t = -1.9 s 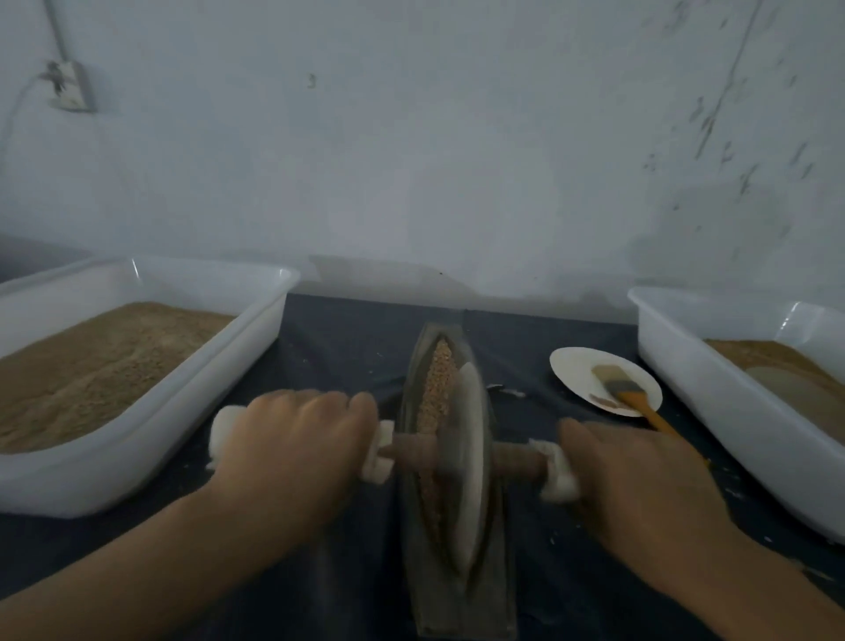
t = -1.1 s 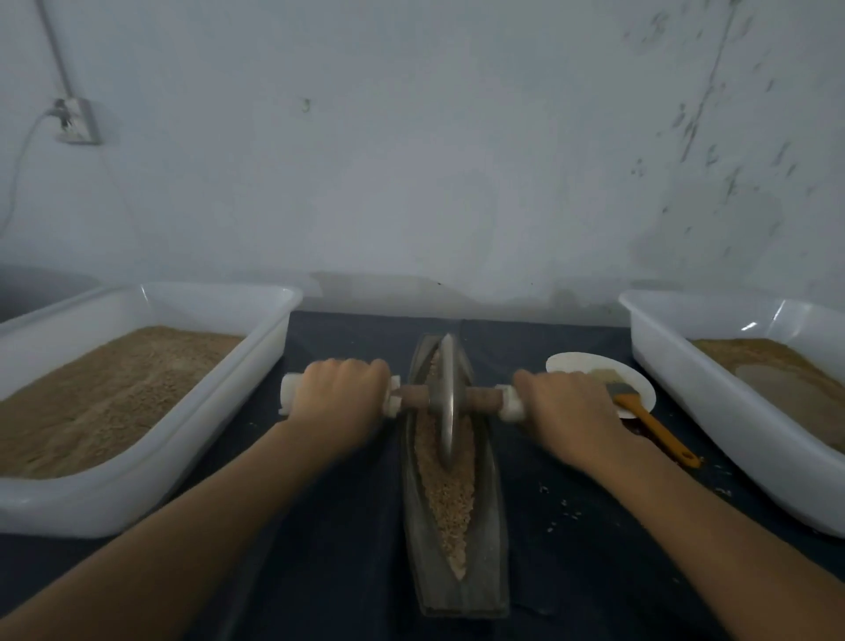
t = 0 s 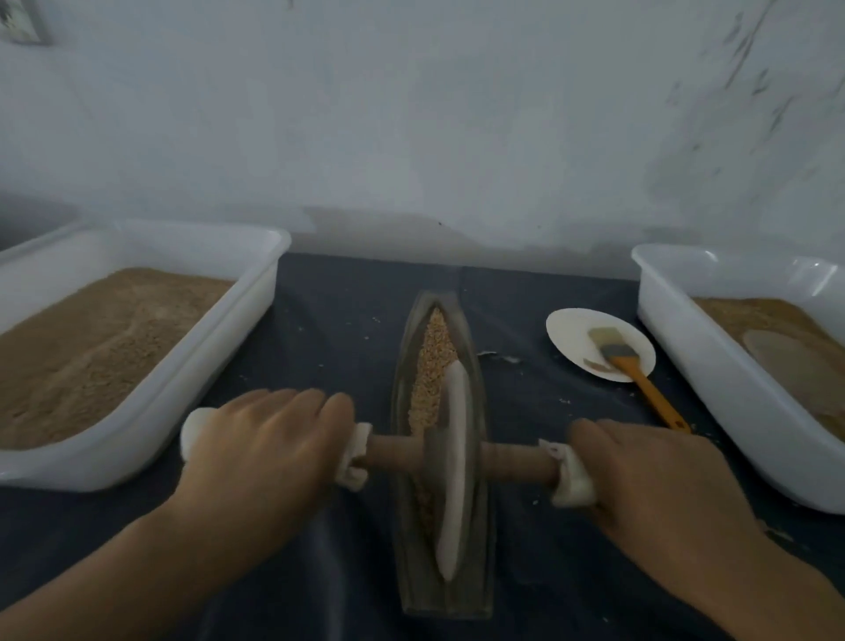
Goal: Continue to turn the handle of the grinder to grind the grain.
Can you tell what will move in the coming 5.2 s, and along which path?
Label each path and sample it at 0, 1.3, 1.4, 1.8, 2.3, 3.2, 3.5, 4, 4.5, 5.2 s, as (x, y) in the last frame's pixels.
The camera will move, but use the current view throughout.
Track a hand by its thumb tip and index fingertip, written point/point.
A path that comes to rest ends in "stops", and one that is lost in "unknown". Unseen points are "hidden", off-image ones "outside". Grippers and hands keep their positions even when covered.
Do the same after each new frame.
metal grinding wheel with wooden axle handle: (456, 460) (446, 375) (444, 343) (445, 415) (447, 363) (434, 366) (436, 372) (456, 413) (437, 395) (445, 339)
left hand: (326, 474)/(320, 459) (351, 391)/(353, 370) (365, 347)/(362, 333) (342, 429)/(334, 416) (356, 361)/(353, 352) (356, 369)/(340, 364) (357, 370)/(336, 373) (343, 406)/(336, 400) (354, 403)/(334, 394) (372, 339)/(359, 329)
right hand: (588, 520)/(592, 481) (529, 393)/(543, 379) (523, 356)/(533, 343) (558, 450)/(563, 421) (526, 383)/(544, 370) (540, 389)/(556, 372) (533, 386)/(548, 370) (543, 451)/(572, 436) (555, 422)/(566, 399) (521, 349)/(543, 341)

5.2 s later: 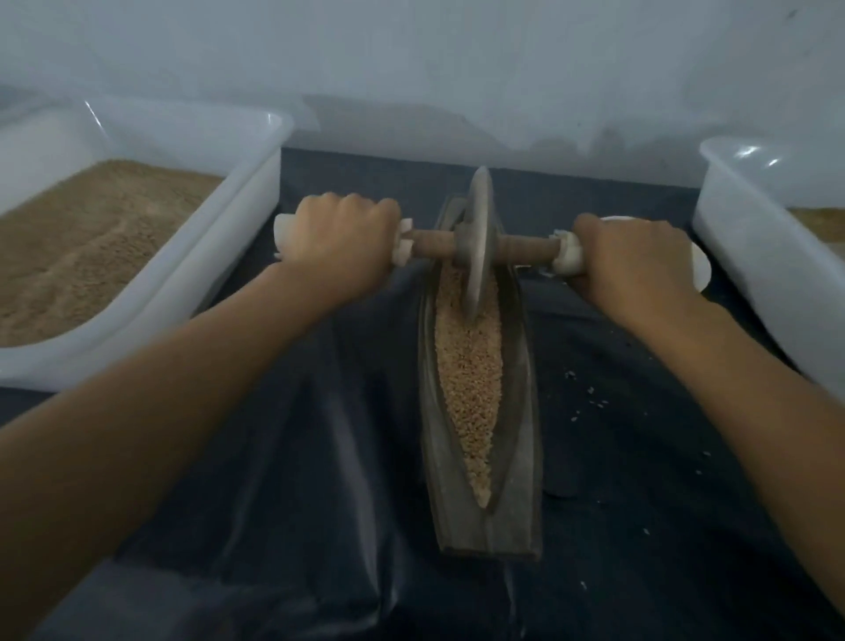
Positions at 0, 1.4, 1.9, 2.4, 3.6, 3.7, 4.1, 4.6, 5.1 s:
metal grinding wheel with wooden axle handle: (478, 246) hidden (484, 268) (473, 354) (474, 253) (476, 264) (485, 353) (468, 273) (473, 294)

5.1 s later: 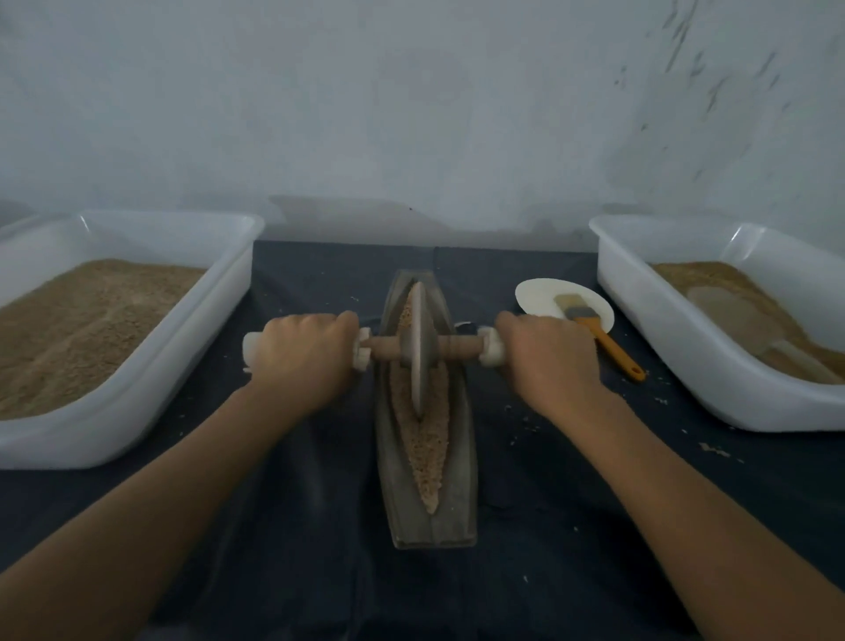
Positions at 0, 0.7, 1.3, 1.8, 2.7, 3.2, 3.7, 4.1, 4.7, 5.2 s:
metal grinding wheel with wooden axle handle: (420, 348) (443, 370) (417, 366) (422, 331) (421, 326) (439, 398) (426, 337) (425, 372) (422, 392) (411, 321)
left hand: (355, 349)/(339, 344) (341, 362)/(338, 355) (345, 379)/(327, 378) (351, 329)/(345, 322) (356, 322)/(347, 318) (344, 387)/(334, 378) (357, 339)/(348, 329) (350, 371)/(335, 367) (346, 390)/(326, 388) (358, 323)/(345, 319)
right hand: (508, 364)/(514, 345) (507, 394)/(528, 383) (513, 367)/(514, 349) (490, 339)/(500, 326) (488, 332)/(495, 317) (527, 435)/(537, 411) (492, 348)/(500, 333) (499, 381)/(510, 366) (528, 432)/(530, 399) (487, 321)/(491, 305)

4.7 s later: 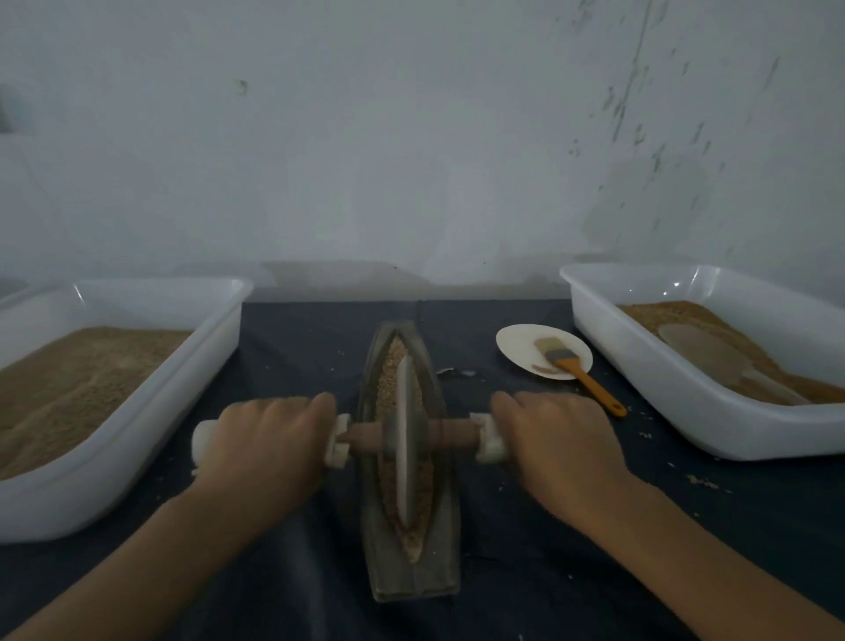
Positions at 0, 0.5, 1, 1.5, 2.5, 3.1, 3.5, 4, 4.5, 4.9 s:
metal grinding wheel with wooden axle handle: (405, 436) (394, 368) (418, 428) (406, 386) (400, 420) (408, 363) (419, 449) (404, 357) (419, 452) (398, 357)
left hand: (330, 438)/(308, 436) (343, 373)/(330, 369) (326, 429)/(318, 421) (342, 392)/(331, 380) (328, 437)/(308, 426) (342, 366)/(334, 354) (304, 491)/(305, 459) (344, 358)/(333, 350) (321, 478)/(313, 450) (339, 365)/(327, 358)
right hand: (515, 473)/(512, 436) (468, 364)/(470, 349) (497, 452)/(507, 428) (478, 393)/(481, 375) (509, 442)/(500, 412) (465, 374)/(475, 359) (530, 505)/(526, 460) (469, 358)/(473, 346) (534, 494)/(532, 457) (466, 359)/(469, 342)

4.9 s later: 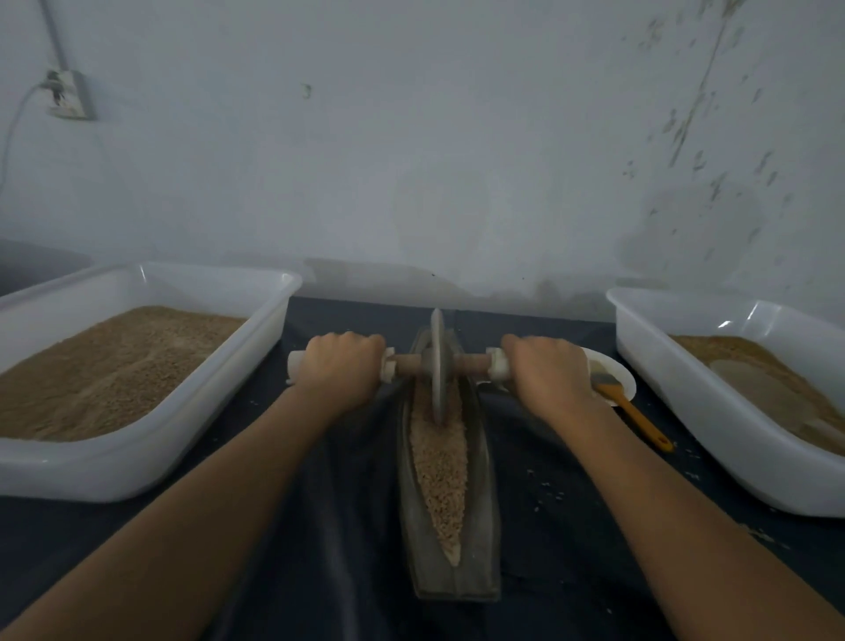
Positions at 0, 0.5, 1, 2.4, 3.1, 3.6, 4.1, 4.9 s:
metal grinding wheel with wooden axle handle: (438, 365) (463, 456) (448, 373) (441, 406) (451, 457) (438, 357) (456, 456) (450, 459)
left hand: (380, 367)/(370, 359) (340, 489)/(353, 448) (383, 365)/(379, 354) (375, 403)/(363, 396) (364, 461)/(352, 448) (387, 359)/(377, 349) (343, 487)/(352, 442) (354, 471)/(342, 459)
right hand: (507, 374)/(512, 358) (558, 525)/(567, 472) (508, 387)/(516, 376) (526, 418)/(528, 402) (574, 508)/(570, 464) (507, 366)/(511, 357) (560, 516)/(566, 473) (584, 507)/(579, 463)

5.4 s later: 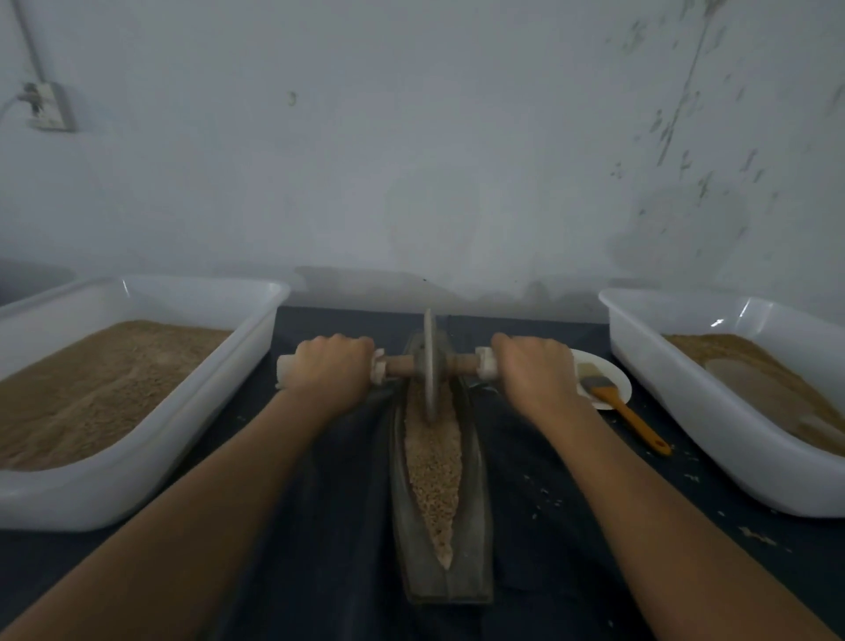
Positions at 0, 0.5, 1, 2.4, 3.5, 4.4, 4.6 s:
metal grinding wheel with wooden axle handle: (430, 365) (452, 464) (430, 378) (442, 451) (441, 378) (437, 370) (433, 386)
left hand: (369, 367)/(362, 362) (338, 486)/(340, 455) (369, 377)/(354, 376) (352, 459)/(343, 442) (371, 372)/(363, 361) (373, 369)/(363, 362) (368, 391)/(358, 385)
right hand: (500, 370)/(505, 356) (541, 517)/(553, 479) (510, 383)/(509, 370) (531, 477)/(539, 454) (504, 389)/(514, 380) (507, 369)/(511, 360) (506, 383)/(507, 369)

